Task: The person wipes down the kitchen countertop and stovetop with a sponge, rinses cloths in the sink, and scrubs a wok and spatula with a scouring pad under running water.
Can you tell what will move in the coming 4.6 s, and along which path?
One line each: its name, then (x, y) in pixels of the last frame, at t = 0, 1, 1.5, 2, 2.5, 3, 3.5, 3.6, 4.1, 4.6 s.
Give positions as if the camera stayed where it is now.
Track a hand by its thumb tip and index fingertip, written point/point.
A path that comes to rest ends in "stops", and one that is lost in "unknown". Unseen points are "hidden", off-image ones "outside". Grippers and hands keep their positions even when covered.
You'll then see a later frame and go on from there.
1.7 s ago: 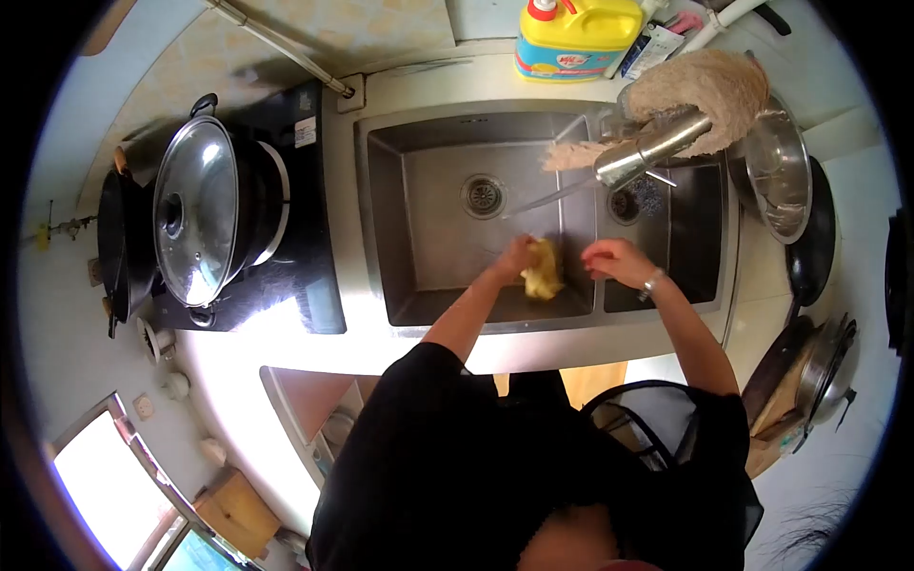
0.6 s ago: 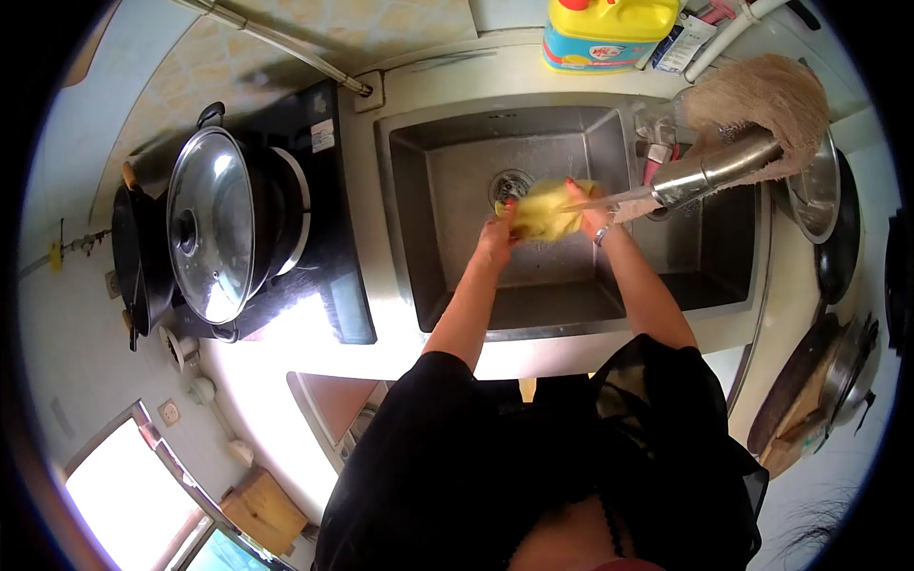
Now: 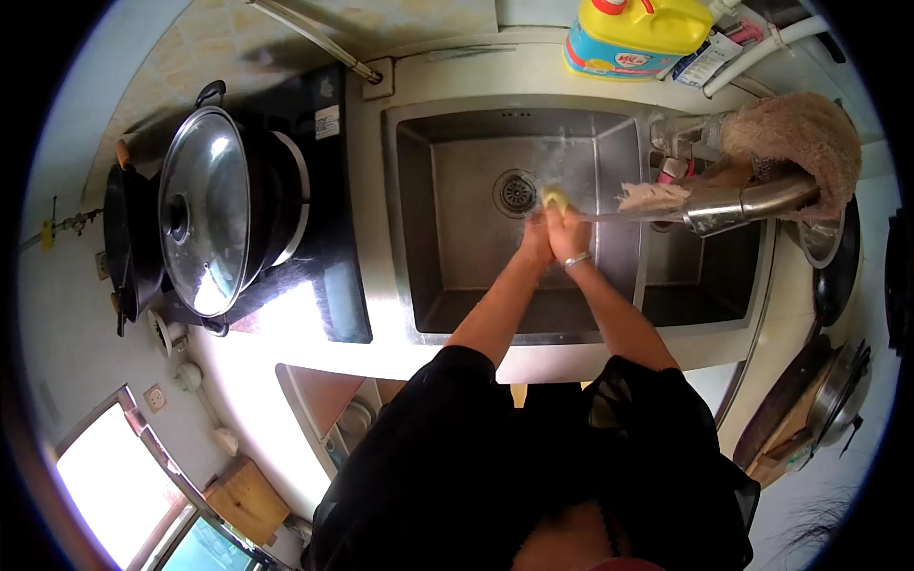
yellow cleaning cloth: (554, 203) (544, 207) (546, 218) (558, 208) (565, 224) (562, 210) (566, 227) (575, 240) (544, 228) hidden
thin chrome faucet lever: hidden hidden hidden hidden hidden (716, 202) (742, 192) (742, 192) hidden hidden
left hand: (545, 203)/(562, 206) (543, 200)/(556, 197) (548, 211)/(563, 215) (536, 201)/(550, 198) (554, 211)/(558, 209) (549, 213)/(556, 206) (537, 215)/(559, 218) (546, 221)/(569, 226) (545, 213)/(542, 217) (585, 322)/(588, 316)
right hand: (548, 204)/(556, 214) (542, 208)/(545, 208) (563, 198)/(570, 191) (538, 219)/(541, 224) (577, 192)/(581, 197) (677, 218)/(691, 203) (640, 241)/(671, 211) (587, 253)/(607, 229) (562, 212)/(555, 210) (515, 253)/(483, 241)

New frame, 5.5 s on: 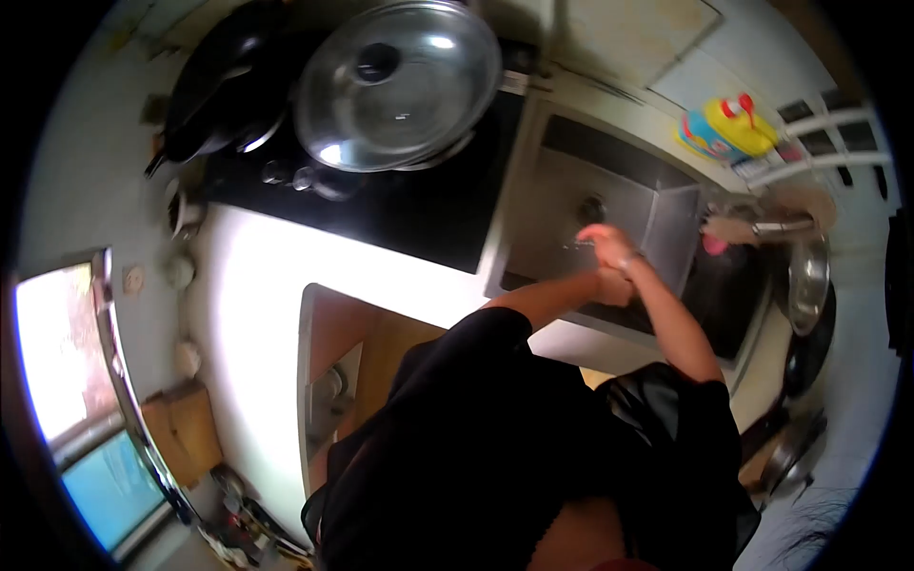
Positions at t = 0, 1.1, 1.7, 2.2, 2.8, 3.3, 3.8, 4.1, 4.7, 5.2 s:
yellow cleaning cloth: hidden (482, 214) (322, 211) (224, 173) (233, 183) (300, 142) (347, 56) (350, 88) (308, 7) (206, 4)
black wok with wooden handles: (228, 79) (228, 79) (228, 79) (228, 79) (228, 79) (228, 79) (228, 79) (228, 79) (228, 81) (130, 135)
left hand: (626, 302)/(630, 295) (449, 226)/(424, 207) (280, 245)/(279, 239) (257, 265)/(256, 258) (246, 235)/(245, 228) (274, 169)/(261, 153) (279, 170)/(267, 155) (268, 171)/(257, 157) (160, 139)/(166, 136) (74, 231)/(81, 211)
right hand: (597, 243)/(580, 241) (522, 197)/(540, 170) (322, 247)/(296, 221) (222, 201)/(212, 180) (238, 193)/(227, 188) (291, 157)/(286, 146) (325, 48)/(337, 43) (335, 70)/(346, 65) (292, 0)/outside outside

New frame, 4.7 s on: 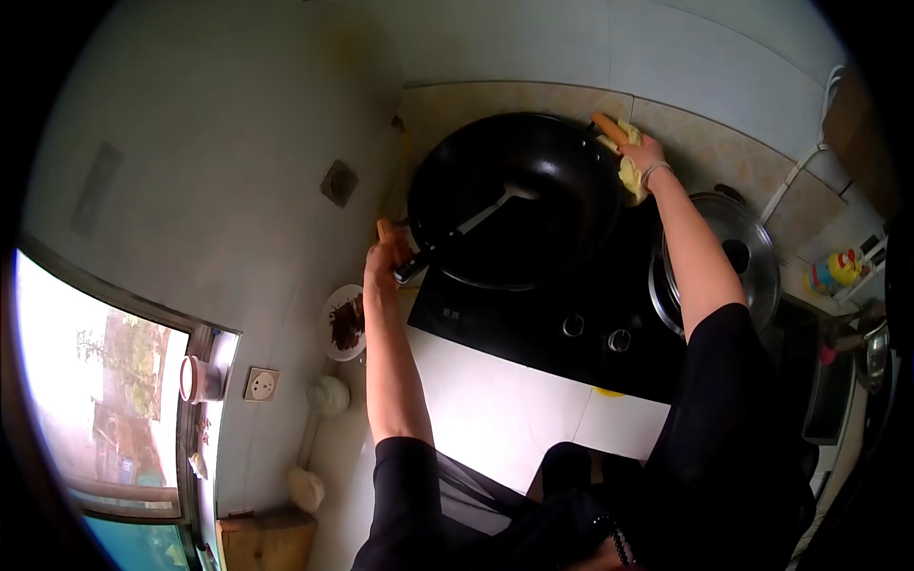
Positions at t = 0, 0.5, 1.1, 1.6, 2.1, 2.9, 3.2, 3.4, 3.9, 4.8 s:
yellow cleaning cloth: (628, 160) (717, 148) (846, 405) (812, 419) (799, 409) (849, 434) stops
black wok with wooden handles: (514, 200) (556, 221) (810, 429) (789, 396) (768, 375) (769, 371) (767, 372) (767, 373) (776, 372) (776, 372)
metal spatula with black handle: (474, 221) (474, 221) (474, 221) (474, 221) (474, 221) (474, 221) (474, 221) (474, 221) (714, 382) (739, 398)
steel wool scouring pad: hidden hidden hidden (840, 358) (840, 358) (840, 358) (840, 358) (840, 358) (827, 360) (799, 400)
left hand: (395, 230)/(401, 230) (281, 310)/(304, 278) (802, 463)/(800, 425) (768, 382)/(766, 379) (729, 344)/(720, 340) (746, 352)/(741, 340) (740, 350)/(737, 343) (734, 354)/(732, 337) (754, 397)/(758, 386) (779, 422)/(772, 416)
right hand: (615, 145)/(620, 137) (722, 122)/(717, 106) (867, 410)/(868, 395) (834, 415)/(835, 407) (818, 397)/(819, 391) (860, 422)/(863, 421) (858, 371)/(867, 354) (848, 355)/(851, 340) (830, 364)/(828, 353) (808, 390)/(798, 391)

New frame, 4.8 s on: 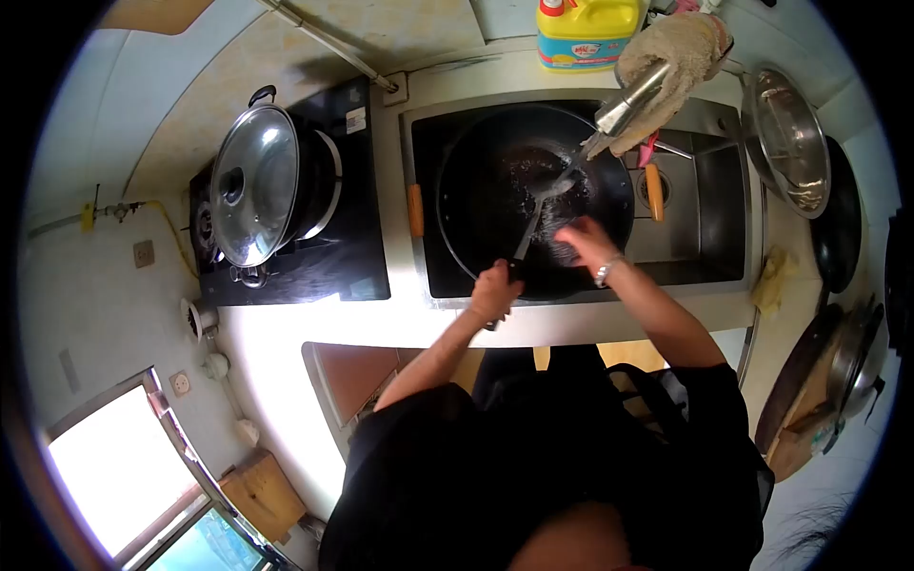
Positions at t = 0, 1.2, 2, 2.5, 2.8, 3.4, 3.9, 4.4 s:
metal spatula with black handle: (527, 236) (547, 234) (529, 245) (523, 256) (524, 262) (527, 255) (526, 254) (517, 236)
steel wool scouring pad: (566, 243) (542, 197) (536, 216) (523, 199) (520, 205) (541, 199) (540, 201) (569, 220)
left hand: (519, 285)/(506, 276) (533, 273)/(525, 261) (515, 286)/(508, 274) (517, 287)/(502, 281) (513, 290)/(498, 283) (510, 289)/(496, 279) (511, 289)/(497, 274) (508, 276)/(498, 271)
right hand: (554, 233)/(562, 229) (550, 190)/(550, 182) (541, 203)/(541, 195) (523, 221)/(514, 189) (524, 212)/(515, 199) (546, 202)/(533, 184) (536, 220)/(524, 198) (573, 202)/(570, 201)

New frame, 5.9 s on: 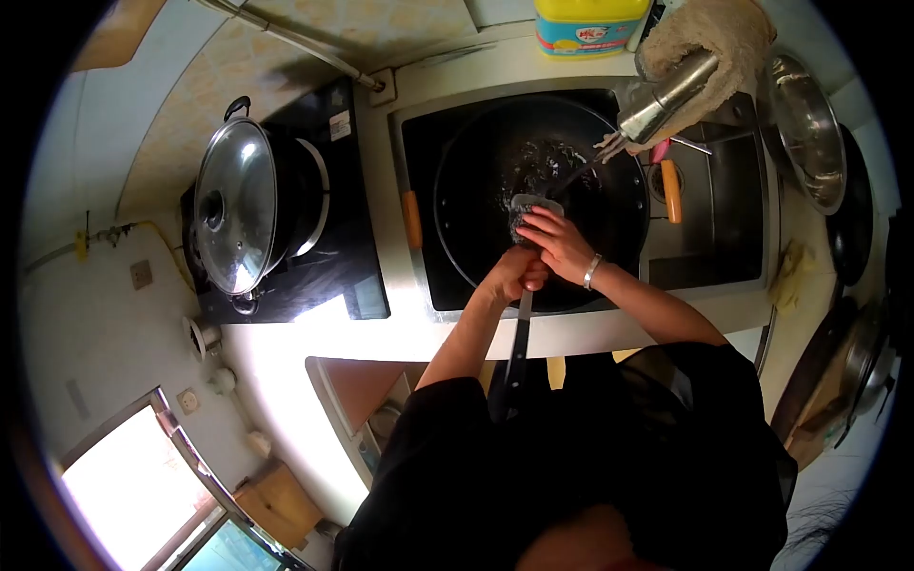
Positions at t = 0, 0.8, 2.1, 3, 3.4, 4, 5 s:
steel wool scouring pad: (531, 223) (547, 196) (551, 190) (552, 197) (540, 209) (549, 217) (547, 198)
left hand: (538, 251)/(529, 257) (548, 263)/(546, 263) (548, 253)/(547, 247) (538, 239)/(527, 235) (538, 248)/(528, 244) (544, 279)/(552, 269) (544, 237)/(541, 236)
right hand: (546, 247)/(521, 230) (551, 225)/(534, 204) (546, 206)/(545, 196) (570, 199)/(566, 181) (542, 232)/(533, 226) (546, 217)/(539, 191) (552, 209)/(545, 191)

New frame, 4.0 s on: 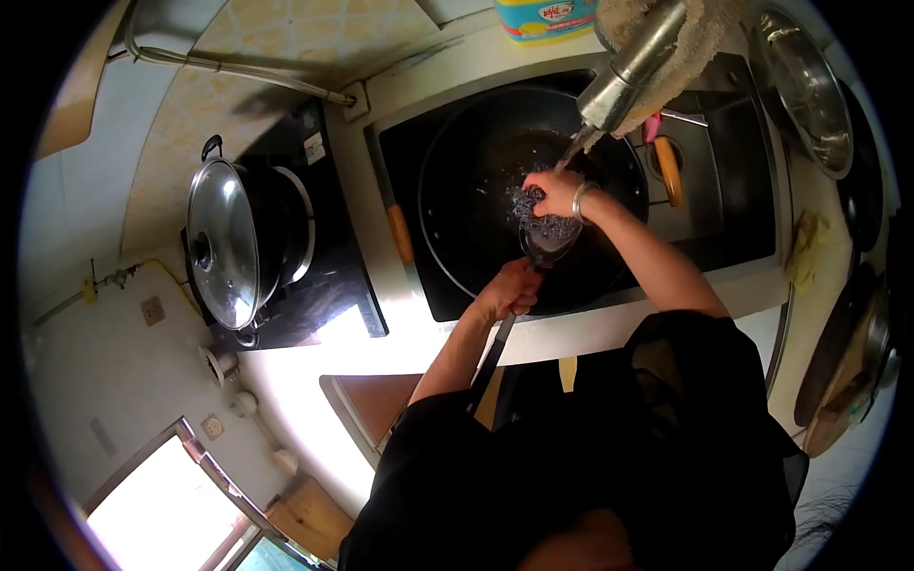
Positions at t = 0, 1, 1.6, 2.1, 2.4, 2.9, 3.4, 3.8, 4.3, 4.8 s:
metal spatula with black handle: (514, 305) (514, 282) (522, 288) (504, 277) (500, 272) (490, 264) (523, 293) (512, 291) (507, 259) (516, 263)
steel wool scouring pad: (540, 214) (534, 196) (547, 174) (581, 190) (581, 188) (578, 186) (547, 177) (550, 185) (568, 194) (569, 187)
left hand: (540, 282)/(548, 270) (536, 238)/(532, 237) (549, 253)/(554, 243) (517, 227)/(533, 229) (483, 214)/(516, 224) (485, 216)/(493, 234) (542, 238)/(545, 269) (537, 235)/(553, 261) (531, 207)/(538, 214) (546, 210)/(557, 227)
right hand: (537, 215)/(527, 188) (541, 207)/(531, 189) (545, 182)/(538, 173) (580, 162)/(584, 149) (586, 162)/(589, 151) (584, 157)/(587, 141) (546, 161)/(544, 148) (536, 172)/(536, 171) (574, 155)/(574, 156) (582, 148)/(577, 149)

